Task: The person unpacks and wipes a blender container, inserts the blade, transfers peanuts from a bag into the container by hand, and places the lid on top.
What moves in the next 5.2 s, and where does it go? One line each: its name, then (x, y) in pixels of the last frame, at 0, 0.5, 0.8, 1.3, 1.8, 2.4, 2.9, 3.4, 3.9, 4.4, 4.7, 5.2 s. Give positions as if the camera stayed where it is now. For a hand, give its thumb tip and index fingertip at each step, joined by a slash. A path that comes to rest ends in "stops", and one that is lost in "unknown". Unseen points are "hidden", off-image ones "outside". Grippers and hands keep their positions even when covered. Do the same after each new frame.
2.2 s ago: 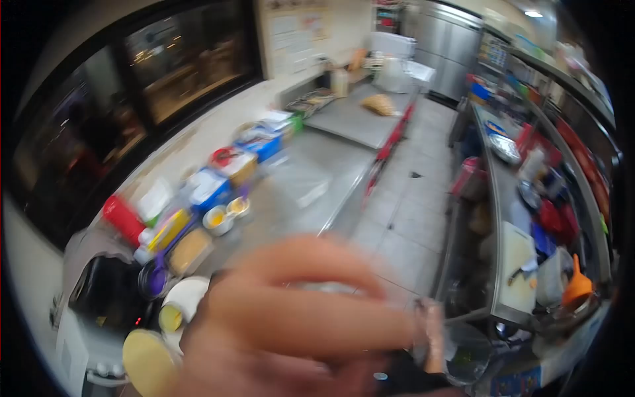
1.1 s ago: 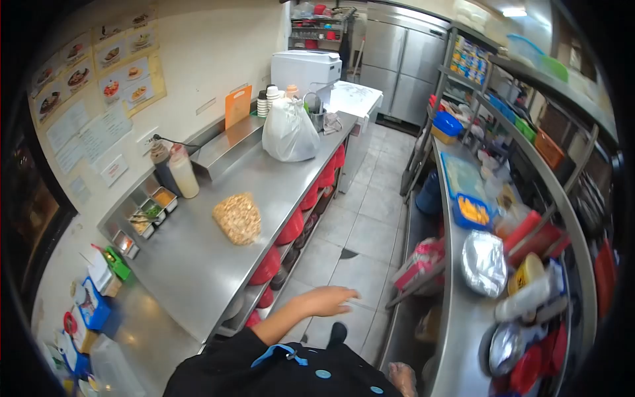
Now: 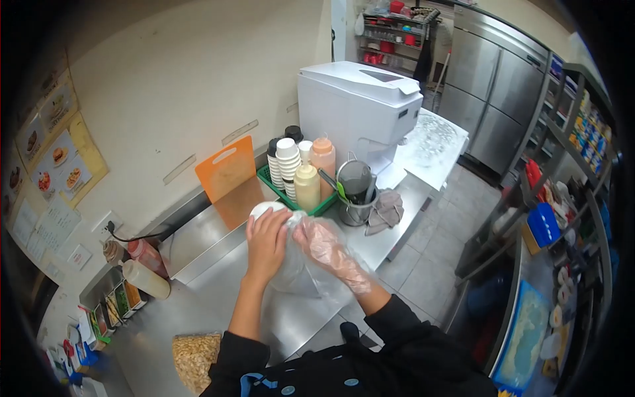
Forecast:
white plastic bag: (296, 256) (307, 244) (295, 243) (279, 268) (277, 255) (304, 275) (291, 268) (291, 268) (291, 268) (268, 262) (280, 260) (293, 254)
white blender motor with cord: (266, 211) (266, 211) (266, 211) (266, 211) (266, 211) (266, 211) (272, 235) (217, 191) (180, 296) (174, 297) stops
clear blender container: hidden hidden hidden hidden hidden hidden hidden (260, 247) (213, 319) stops
left hand: (285, 231)/(288, 216) (280, 228)/(283, 211) (227, 219)/(223, 210) (245, 223)/(229, 205) (244, 238)/(238, 207) (269, 286)/(256, 265) (288, 265)/(241, 239) (248, 245)/(194, 212) (207, 325)/(161, 299) (170, 303)/(149, 284) (283, 290)/(289, 283) (286, 277)/(292, 272)
right hand: (296, 231)/(305, 232) (309, 233)/(303, 219) (318, 236)/(320, 223) (319, 242)/(308, 239) (307, 223)/(296, 194) (313, 246)/(308, 241) (303, 256)/(289, 233) (259, 232)/(256, 209) (210, 317)/(189, 282) (279, 291)/(264, 270) (315, 298)/(300, 289) (329, 289)/(313, 280)

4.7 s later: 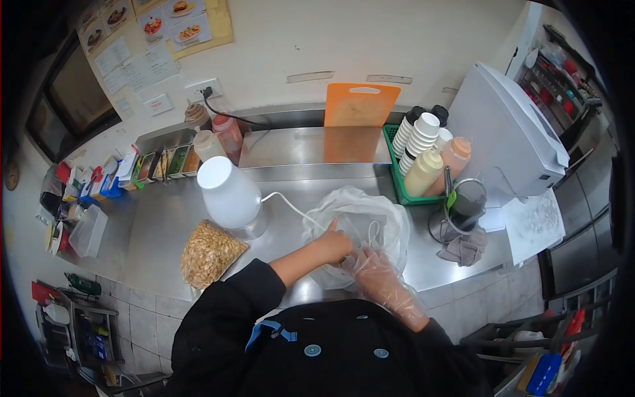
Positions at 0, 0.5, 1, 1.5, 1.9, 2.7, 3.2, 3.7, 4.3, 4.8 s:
white plastic bag: (361, 228) (377, 233) (391, 229) (409, 227) (412, 229) (404, 228) (385, 219) stops
white blender motor with cord: (229, 193) (229, 193) (229, 193) (229, 193) (229, 193) (229, 193) (224, 190) (274, 162) (289, 148) (286, 145)
clear blender container: (249, 226) (249, 226) (249, 226) (249, 226) (249, 226) (249, 226) (243, 232) (233, 210) (225, 199) (225, 199)
round white blender lid: hidden hidden hidden hidden hidden hidden hidden (227, 201) (231, 199) (189, 190)
left hand: (337, 251)/(347, 249) (348, 242)/(357, 241) (255, 113)/(265, 113) (342, 203)/(354, 196) (375, 232)/(381, 229) (325, 214)/(332, 201) (227, 245)/(222, 232) (227, 227)/(208, 189) (223, 210)/(227, 206) (183, 198)/(183, 195)
right hand: (358, 280)/(352, 262) (376, 282)/(371, 265) (405, 259)/(403, 253) (408, 258)/(404, 251) (396, 276)/(387, 266) (393, 268)/(389, 256) (209, 207)/(234, 150) (268, 136)/(288, 122) (275, 136)/(306, 109) (258, 166)/(275, 133)

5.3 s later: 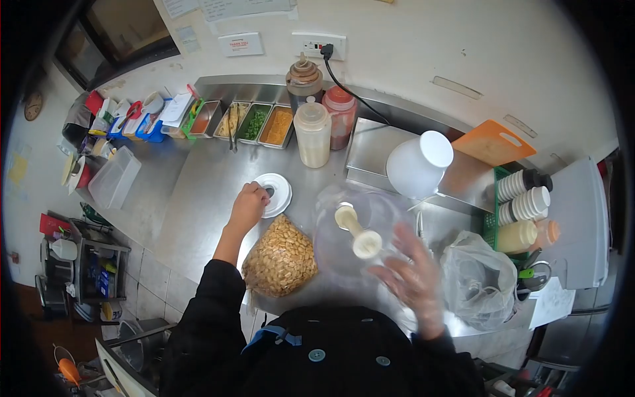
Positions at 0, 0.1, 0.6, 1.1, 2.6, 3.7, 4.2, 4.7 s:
clear blender container: (361, 236) (380, 265) (395, 321) (361, 255) (403, 284) (122, 337) (87, 295) (49, 298)
round white blender lid: (271, 195) (269, 196) (263, 200) (237, 209) stops
blender blade with cream shaft: (357, 231) (373, 261) (382, 336) (361, 256) hidden (120, 358) hidden hidden
left hand: (267, 201)/(266, 200) (265, 202)/(265, 200) (262, 208)/(260, 206) (282, 223)/(282, 203) (350, 218)/(355, 190) (113, 341)/(123, 314) (77, 314)/(80, 289) (48, 311)/(47, 307)
right hand: (373, 273)/(387, 260) (401, 295)/(416, 282) (421, 362)/(436, 360) (385, 292)/(391, 275) (413, 327)/(436, 324) (138, 366)/(115, 346) (81, 277)/(75, 260) (56, 243)/(52, 239)

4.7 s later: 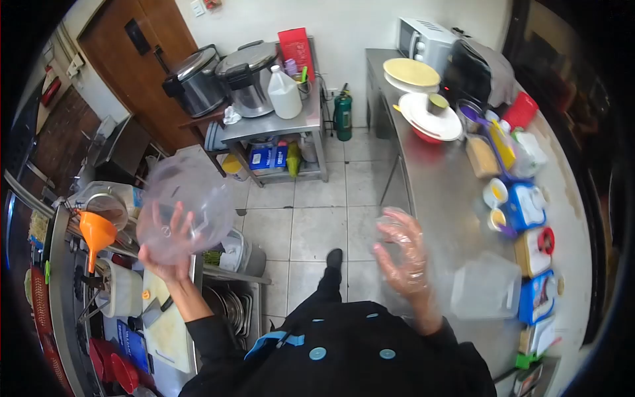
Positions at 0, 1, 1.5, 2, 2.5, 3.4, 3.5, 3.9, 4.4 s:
clear blender container: (187, 208) (368, 65) (481, 161) (471, 178) (471, 176) (471, 176) (471, 177) (450, 180) (421, 192)
white paper napkin: (526, 146) (526, 146) (526, 146) (526, 146) (527, 145) (500, 155) (474, 156) (447, 151) (409, 154)
left hand: (155, 240)/(161, 202) (342, 51)/(347, 58) (474, 145)/(480, 151) (489, 157)/(489, 166) (526, 147)/(525, 143) (489, 139)/(495, 138) (466, 146)/(470, 147) (455, 138)/(457, 161) (455, 144)/(456, 174)
right hand: (378, 248)/(383, 228) (531, 132)/(533, 135) (464, 161)/(486, 174) (454, 179)/(481, 193) (469, 207)/(494, 209) (495, 159)/(501, 151) (472, 158)/(475, 154) (439, 153)/(444, 151) (394, 154)/(410, 146)

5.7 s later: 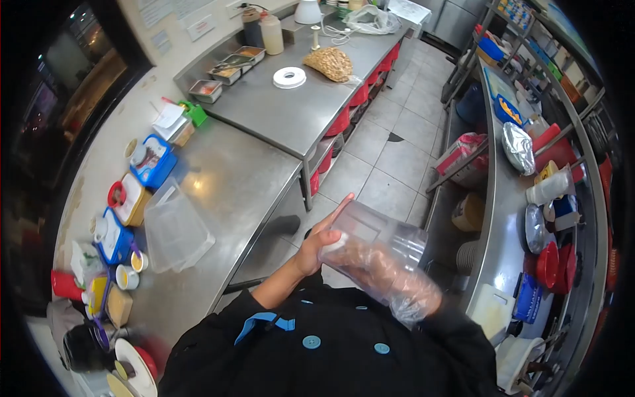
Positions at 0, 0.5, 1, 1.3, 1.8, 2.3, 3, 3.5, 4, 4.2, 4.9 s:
clear blender container: (375, 244) (390, 149) (400, 96) (411, 82) (378, 73) (364, 74) (380, 77) (351, 78) (341, 81) (337, 87) (268, 129)
white paper napkin: (337, 241) (378, 124) (405, 69) (406, 65) (386, 56) (397, 31) (372, 67) (373, 50) (362, 51) (348, 57) (319, 42)
left hand: (336, 233)/(352, 200) (365, 103)/(379, 121) (381, 64)/(375, 62) (397, 50)/(389, 51) (365, 45)/(351, 47) (354, 46)/(337, 45) (363, 49)/(349, 48) (332, 51)/(323, 51) (319, 53)/(311, 53) (312, 60)/(304, 57) (245, 142)/(230, 127)
right hand: (350, 264)/(339, 249) (382, 146)/(375, 132) (412, 81)/(404, 79) (417, 82)/(409, 76) (409, 73)/(400, 68) (402, 48)/(392, 44) (370, 81)/(357, 72) (383, 62)/(373, 58) (374, 65)/(365, 59) (372, 74)/(364, 71) (341, 53)/(324, 51)

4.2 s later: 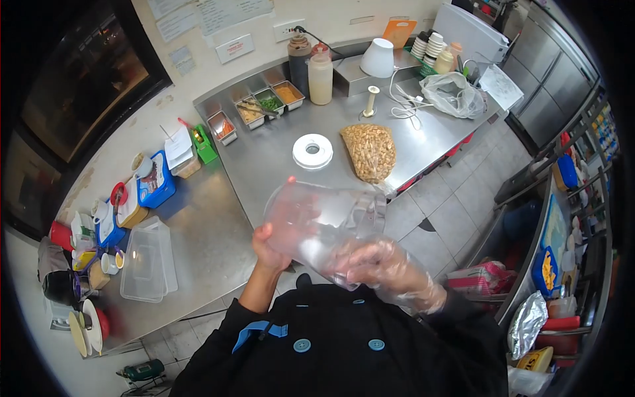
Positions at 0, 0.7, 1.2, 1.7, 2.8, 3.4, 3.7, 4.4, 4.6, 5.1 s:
clear blender container: (325, 230) (201, 275) (177, 385) outside outside hidden hidden outside outside outside
white paper napkin: (315, 250) (214, 294) outside outside outside outside hidden hidden hidden hidden
left hand: (269, 224)/(291, 181) (159, 313)/(168, 262) outside/(163, 385) outside outside unknown
right hand: (346, 276)/(338, 267) (254, 300)/(230, 287) (170, 396)/outside outside outside outside unknown

